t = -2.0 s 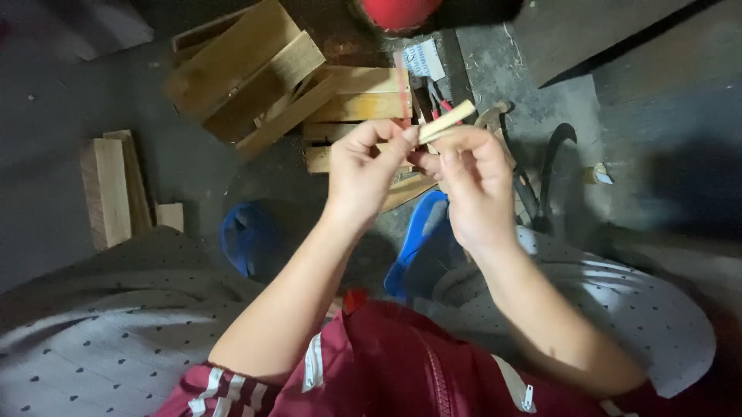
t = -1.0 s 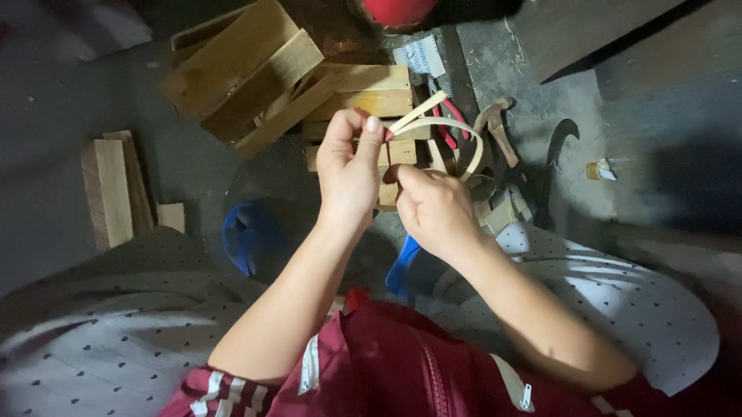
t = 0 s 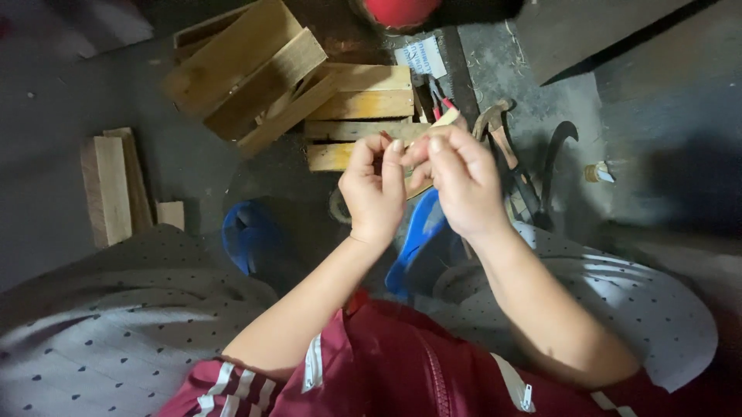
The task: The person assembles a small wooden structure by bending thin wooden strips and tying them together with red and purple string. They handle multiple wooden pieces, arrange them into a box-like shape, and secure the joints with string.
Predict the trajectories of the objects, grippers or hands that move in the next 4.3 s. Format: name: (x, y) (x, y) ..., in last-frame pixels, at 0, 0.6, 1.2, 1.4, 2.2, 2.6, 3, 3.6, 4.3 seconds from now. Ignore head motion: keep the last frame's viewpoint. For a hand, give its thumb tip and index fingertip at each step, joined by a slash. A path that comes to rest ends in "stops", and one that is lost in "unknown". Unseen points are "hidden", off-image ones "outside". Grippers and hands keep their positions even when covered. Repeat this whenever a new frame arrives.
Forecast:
bent bamboo strip hoop: (438, 125) (423, 117) (421, 124) (415, 122) (411, 126) (412, 198) (407, 207) (407, 193) (423, 181)
red string: (402, 153) (411, 146) (418, 139) (425, 141) (425, 160) (431, 171) (433, 178) (425, 158) (435, 149)
left hand: (392, 140)/(394, 149) (416, 143)/(414, 134) (414, 157)/(419, 145) (418, 155)/(420, 147) (422, 162)/(428, 160) (426, 164)/(429, 167) (422, 179)/(424, 171) (417, 165)/(419, 162) (428, 150)/(429, 141)
right hand: (435, 139)/(416, 147) (416, 144)/(413, 137) (433, 136)/(426, 130) (438, 134)/(434, 125) (433, 144)/(429, 149) (436, 163)/(438, 175) (437, 170)/(432, 173) (434, 146)/(427, 151) (445, 142)/(439, 150)

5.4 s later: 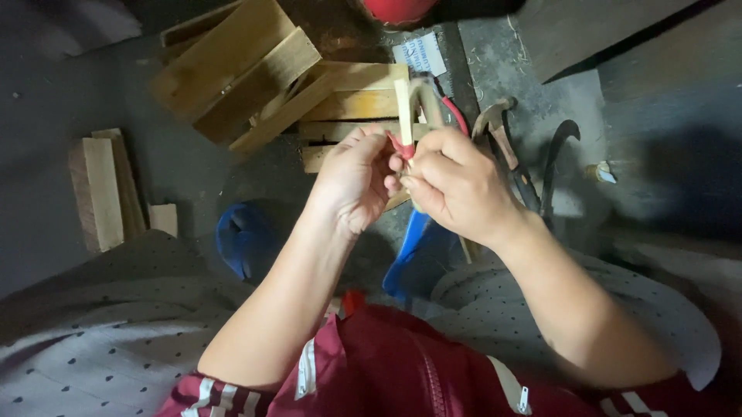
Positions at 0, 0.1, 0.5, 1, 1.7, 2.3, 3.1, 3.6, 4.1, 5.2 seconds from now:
bent bamboo strip hoop: (408, 125) (407, 130) (369, 131) (374, 128) (366, 108) (380, 169) (407, 198) (404, 203) (371, 162) (413, 154)
red string: (405, 149) (400, 152) (402, 164) (399, 163) (416, 132) (414, 143) (417, 157) (422, 167) (424, 147) (426, 143)
left hand: (381, 134)/(382, 130) (392, 142)/(388, 138) (371, 144)/(368, 141) (365, 144)/(364, 140) (412, 149)/(417, 148) (403, 146)/(406, 142) (411, 158)/(414, 159) (415, 157)/(413, 162) (422, 155)/(422, 150) (403, 144)/(403, 144)
right hand: (406, 169)/(418, 181) (402, 180)/(417, 194) (420, 159)/(413, 172) (417, 159)/(409, 167) (408, 156)/(419, 133) (425, 135)/(428, 128) (424, 143)/(419, 139) (433, 172)/(419, 166) (431, 157)/(430, 154) (455, 143)/(457, 140)

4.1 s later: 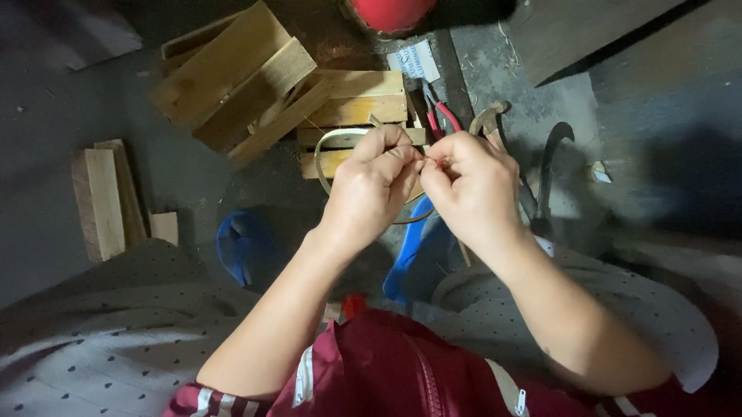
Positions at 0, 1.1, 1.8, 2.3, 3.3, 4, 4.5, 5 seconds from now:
bent bamboo strip hoop: (369, 168) (410, 160) (417, 161) (430, 123) (402, 117) (409, 141) (420, 140) (416, 143)
red string: (421, 153) (422, 149) (435, 160) (432, 132) (405, 152) (402, 164) (404, 164) (398, 167)
left hand: (418, 161)/(419, 156) (399, 151)/(399, 151) (412, 159)/(430, 168) (396, 156)/(413, 166) (415, 161)/(409, 157) (383, 146)/(390, 151) (393, 151)/(394, 152) (381, 145)/(389, 151)
right hand: (428, 163)/(427, 160) (452, 148)/(453, 146) (455, 145)/(456, 148) (446, 149)/(448, 154) (415, 189)/(423, 214) (399, 192)/(412, 218) (401, 187)/(405, 207) (411, 197)/(395, 206)

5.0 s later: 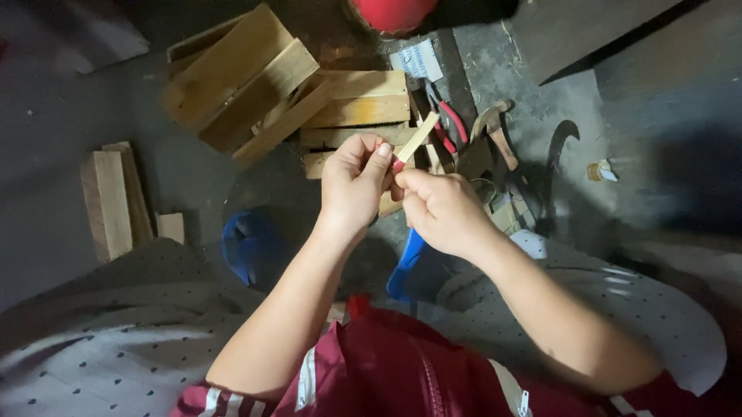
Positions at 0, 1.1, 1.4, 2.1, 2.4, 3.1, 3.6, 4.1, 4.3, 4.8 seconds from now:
bent bamboo strip hoop: (415, 141) (416, 142) (417, 146) (418, 132) (455, 134) (453, 139) (419, 135) (418, 125) (441, 125) (445, 115)
red string: (398, 166) (395, 170) (395, 168) (396, 159) (420, 180) (423, 162) (401, 164) (404, 161) (420, 168) hidden
left hand: (381, 144)/(389, 150) (378, 143)/(388, 149) (384, 135)/(390, 144) (381, 133)/(387, 139) (407, 145)/(414, 151) (418, 155)/(421, 152) (385, 142)/(399, 152) (393, 145)/(402, 154) (414, 155)/(420, 159) (432, 176)/(446, 177)
right hand: (411, 195)/(396, 204) (409, 200)/(390, 206) (413, 201)/(394, 207) (428, 196)/(416, 190) (462, 145)/(444, 138) (414, 192)/(413, 189) (416, 196)/(401, 191) (452, 149)/(437, 146) (452, 134)/(450, 143) (441, 161)/(448, 160)

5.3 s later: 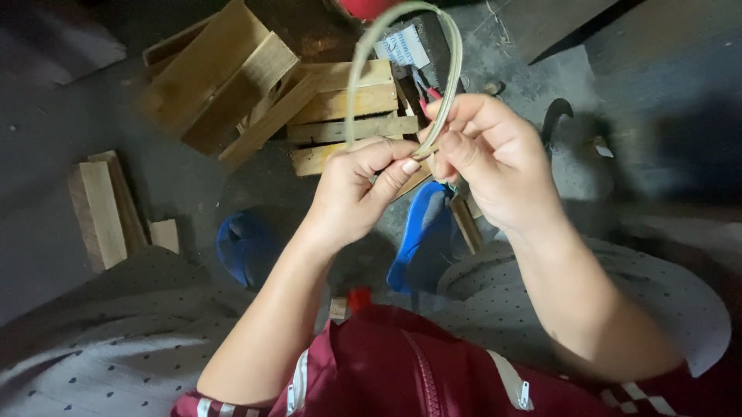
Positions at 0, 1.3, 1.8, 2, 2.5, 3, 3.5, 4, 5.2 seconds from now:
bent bamboo strip hoop: (408, 87) (404, 110) (340, 88) (328, 86) (355, 83) (356, 85) (350, 86) (325, 83) (327, 88)
red string: hidden (381, 124) (327, 118) (300, 114) (323, 114) (322, 113) hidden hidden hidden
loose curved bamboo strip: hidden hidden hidden hidden hidden (556, 220) (562, 207) (535, 185) hidden
short pale wooden slat: (431, 147) (431, 147) (431, 147) (431, 147) (431, 147) (431, 147) (431, 147) (431, 147) (439, 128)
left hand: (415, 163)/(425, 156) (392, 130)/(385, 130) (331, 118)/(332, 106) (314, 114)/(313, 102) (339, 119)/(335, 107) (336, 118)/(336, 109) (340, 113)/(348, 89) (307, 106)/(314, 94) (302, 103)/(311, 95)
right hand: (438, 131)/(430, 117) (418, 172)/(411, 183) (501, 161)/(502, 154) (522, 219)/(519, 217) (510, 236)/(511, 244) (562, 209)/(562, 232) (707, 58)/(670, 93) (533, 201)/(554, 206) (454, 164)/(456, 175)

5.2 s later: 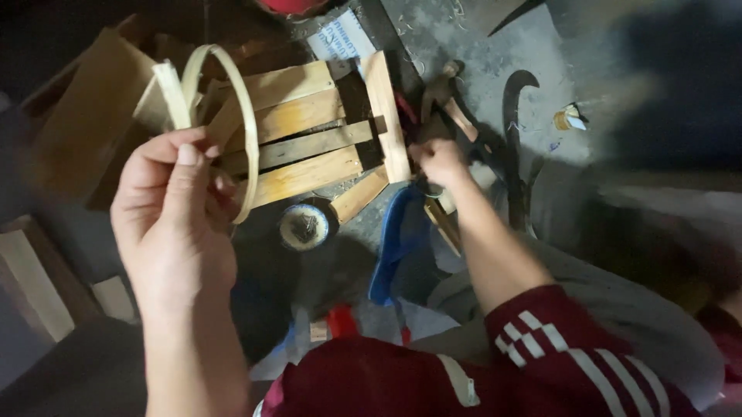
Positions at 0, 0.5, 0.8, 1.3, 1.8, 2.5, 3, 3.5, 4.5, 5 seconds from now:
bent bamboo strip hoop: (211, 125) (219, 108) (225, 103) (289, 128) (296, 141) (313, 140) (355, 145) (353, 152) (309, 167) (348, 161)
red string: hidden hidden hidden (278, 153) (295, 161) (282, 156) (313, 172) (319, 219) (303, 185) (295, 168)
purple string: (514, 127) (520, 133) (507, 127) (445, 95) (316, 177) (339, 199) (367, 181) (290, 153) (306, 198) (272, 186)
left hand: (183, 149)/(193, 137) (186, 140)/(193, 130) (194, 135)/(199, 123) (338, 171)/(344, 161) (347, 175)/(354, 182) (283, 162)/(274, 115) (319, 174)/(334, 165) (321, 178)/(329, 159) (341, 209)/(330, 215) (307, 174)/(314, 173)
right hand: (413, 150)/(419, 161) (528, 154)/(532, 151) (535, 155)/(534, 152) (461, 136)/(452, 125) (385, 211)/(374, 193) (398, 212)/(375, 211) (396, 181)/(388, 196) (385, 189)/(376, 203) (351, 128)/(330, 133) (372, 62)/(369, 78)

